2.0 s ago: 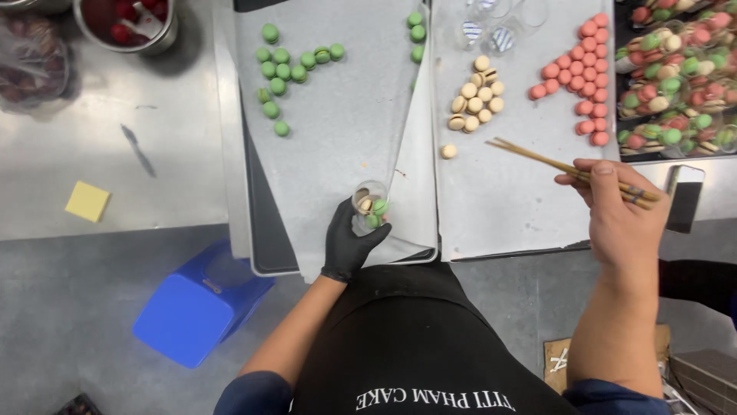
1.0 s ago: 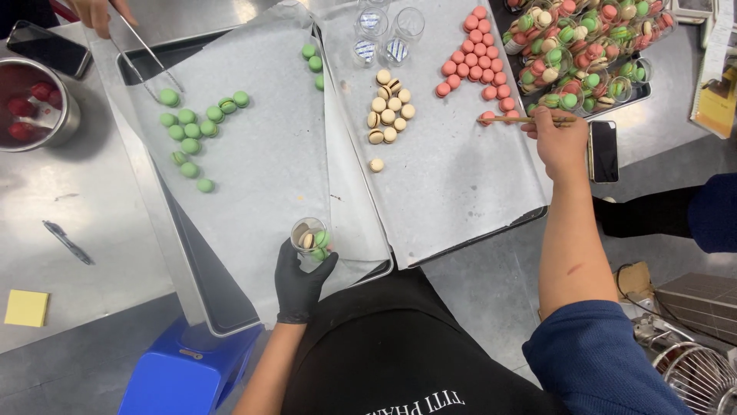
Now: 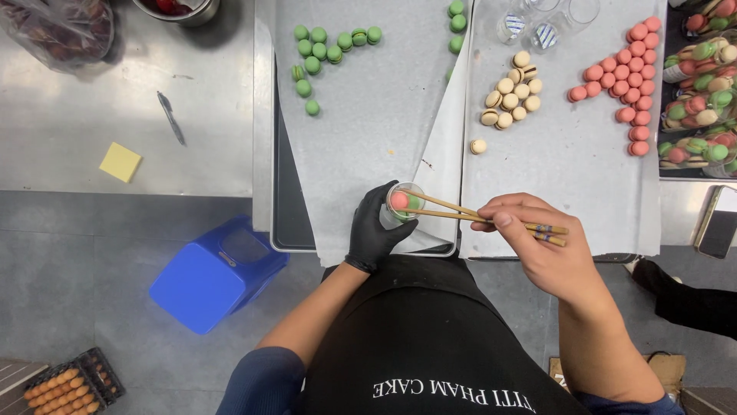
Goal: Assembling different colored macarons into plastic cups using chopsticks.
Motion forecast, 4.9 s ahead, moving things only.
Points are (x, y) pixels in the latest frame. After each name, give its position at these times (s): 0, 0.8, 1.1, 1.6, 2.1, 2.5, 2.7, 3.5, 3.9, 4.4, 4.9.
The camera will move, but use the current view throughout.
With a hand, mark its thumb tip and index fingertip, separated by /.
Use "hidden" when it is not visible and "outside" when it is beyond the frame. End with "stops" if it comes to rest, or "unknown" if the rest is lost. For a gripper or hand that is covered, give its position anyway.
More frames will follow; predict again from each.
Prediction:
wooden chopsticks: (484, 217) (541, 169) (544, 167) (556, 166) (524, 194) (536, 202) (536, 202) (528, 208) (526, 205) (478, 182) (440, 186)
clear plastic cup of macarons: (403, 204) (393, 198) (394, 199) (398, 196) (409, 201) (413, 206) (415, 208) (365, 205) (363, 207) (362, 202) (367, 206)
pink macaron: (400, 201) (388, 204) (387, 204) (391, 202) (399, 204) (402, 205) (402, 206) (361, 203) stops
cream macaron: (478, 146) (478, 146) (480, 146) (477, 144) (425, 190) (418, 219) (418, 219) (375, 208) (375, 208) (373, 202) (376, 208)
left hand: (414, 222)/(394, 183) (414, 222)/(397, 189) (411, 228)/(396, 190) (412, 227)/(400, 190) (415, 229)/(404, 188) (419, 235)/(408, 193) (418, 239)/(410, 194) (387, 217)/(363, 184) (385, 218)/(361, 187) (379, 213)/(352, 177) (376, 222)/(363, 185)
right hand: (502, 214)/(483, 216) (563, 161)/(547, 165) (572, 159)/(559, 163) (597, 160)/(581, 164) (565, 175)/(544, 181) (566, 178)/(545, 185) (559, 179)/(540, 188) (551, 186)/(534, 194) (555, 181)/(535, 189) (493, 166)/(480, 172) (434, 177)/(436, 180)

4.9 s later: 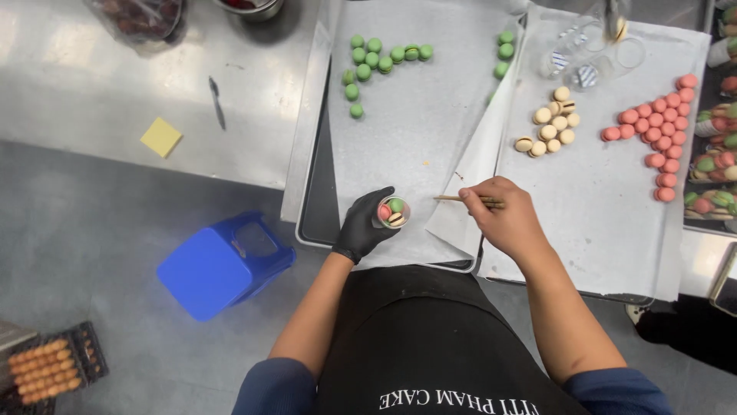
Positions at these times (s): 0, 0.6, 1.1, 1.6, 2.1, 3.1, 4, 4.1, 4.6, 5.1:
wooden chopsticks: (470, 199) (586, 173) (592, 172) (502, 222) (476, 229) (493, 184) (658, 235) (654, 235) (662, 230) (683, 239)
clear plastic cup of macarons: (391, 213) (388, 216) (391, 218) (403, 220) (408, 219) (376, 211) (493, 225) (504, 228) (527, 234) (532, 237)
pink macaron: (385, 212) (383, 215) (385, 217) (397, 223) (389, 221) (373, 218) (489, 226) (500, 230) (525, 237) (530, 241)
cream macaron: (396, 219) (397, 220) (399, 223) (408, 229) (402, 225) (389, 216) (505, 230) (517, 234) (539, 239) (544, 243)
cream macaron: (538, 148) (538, 148) (545, 156) (417, 205) (407, 211) (373, 205) (483, 216) (493, 219) (511, 224) (517, 226)
left hand: (398, 229)/(391, 192) (400, 236)/(389, 191) (400, 238)/(390, 192) (413, 241)/(405, 205) (421, 245)/(411, 204) (397, 230)/(379, 196) (505, 243)/(496, 200) (515, 245)/(508, 202) (538, 251)/(528, 212) (545, 255)/(533, 215)
right hand: (465, 190)/(466, 194) (596, 165)/(586, 168) (599, 164)/(591, 170) (527, 212)/(506, 215) (481, 227)/(467, 227) (513, 172)/(495, 178) (651, 242)/(654, 235) (642, 242)/(646, 235) (647, 239)/(655, 231) (680, 245)/(680, 239)

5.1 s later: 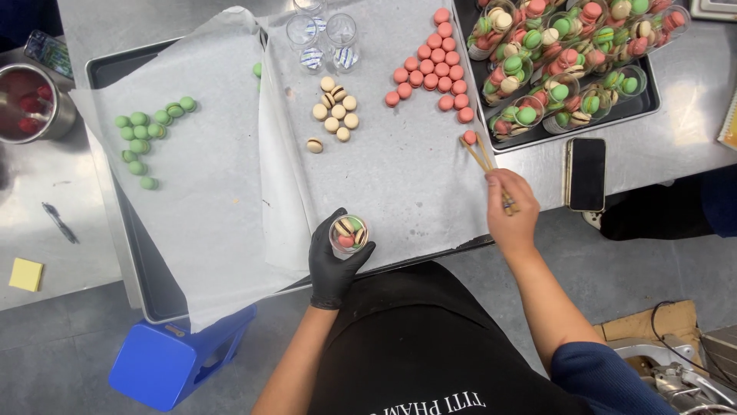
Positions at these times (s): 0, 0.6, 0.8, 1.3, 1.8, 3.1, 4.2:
wooden chopsticks: (491, 173) (479, 194) (470, 195) (456, 216) (461, 223) (440, 248) (451, 215)
clear plastic cup of macarons: (348, 235) (356, 229) (361, 222) stops
pink macaron: (346, 241) (352, 236) (355, 228) (357, 230) hidden hidden hidden
cream macaron: (344, 227) (353, 223) (356, 217) hidden hidden hidden hidden
pink macaron: (469, 137) (421, 172) (410, 178) (385, 219) (385, 231) (392, 232) (375, 222)
left hand: (371, 245)/(342, 214) (375, 242)/(349, 211) (376, 235)/(352, 205) (389, 241)/(361, 193) (397, 251)/(392, 216) (401, 245)/(391, 220) (376, 228)/(370, 209)
right hand: (490, 180)/(489, 174) (506, 193)/(492, 193) (500, 193)/(486, 195) (491, 203)/(474, 210) (493, 206)/(476, 214) (397, 234)/(394, 231) (443, 200)/(430, 203)

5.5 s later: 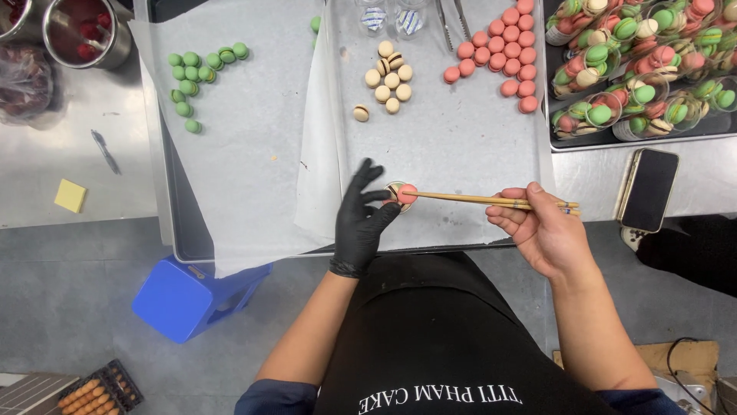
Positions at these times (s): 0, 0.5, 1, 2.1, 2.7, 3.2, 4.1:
wooden chopsticks: (491, 201) (475, 227) (449, 243) (222, 170) (201, 143) (263, 199) (361, 180)
clear plastic cup of macarons: (398, 195) (400, 198) (403, 191) (243, 258) (220, 235) (240, 198) (272, 196)
cream macaron: (393, 193) (398, 192) (399, 189) (242, 255) (216, 234) (231, 197) (261, 191)
pink macaron: (407, 194) (415, 187) (410, 188) (270, 238) (246, 222) (260, 210) (287, 188)
green macaron: (192, 126) (192, 126) (192, 126) (192, 126) (208, 134) (238, 196) (279, 201)
left hand: (400, 204)/(388, 170) (421, 216)/(389, 162) (426, 202)/(396, 170) (265, 255)/(222, 247) (235, 240)/(197, 221) (250, 207)/(208, 183) (278, 206)/(249, 177)
right hand: (536, 185)/(506, 195) (484, 230)/(470, 226) (445, 259)/(440, 243) (228, 165)/(230, 166) (201, 139)/(207, 142) (279, 186)/(276, 190) (397, 178)/(381, 179)

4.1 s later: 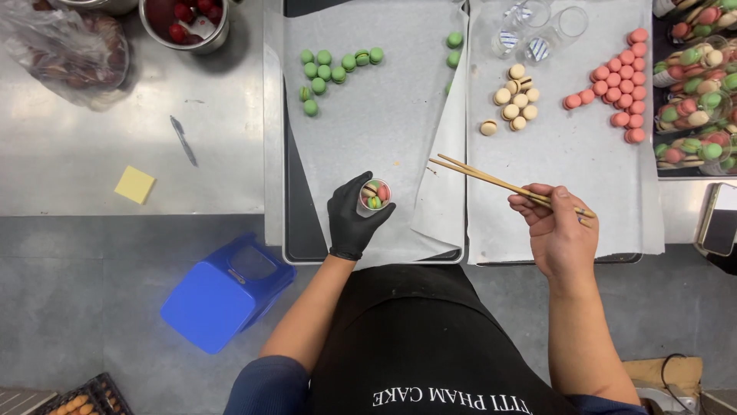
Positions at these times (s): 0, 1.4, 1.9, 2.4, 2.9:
wooden chopsticks: (512, 188) (623, 217) (623, 244) (624, 242) (632, 250)
clear plastic cup of macarons: (373, 197) (501, 199) stops
cream macaron: (368, 191) (510, 187) (510, 187) hidden hidden
pink macaron: (383, 191) (515, 201) stops
green macaron: (374, 203) (506, 200) (506, 200) hidden hidden
green macaron: (363, 58) (363, 58) (441, 121) (534, 197) (536, 191)
left hand: (392, 208)/(370, 175) (392, 111)/(378, 82) (371, 70)/(377, 42) (525, 209)/(528, 188) (515, 209)/(526, 187)
right hand: (561, 189)/(536, 189) (667, 226)/(640, 224) (669, 258)/(644, 252) (668, 254)/(643, 248) (671, 263)/(647, 256)

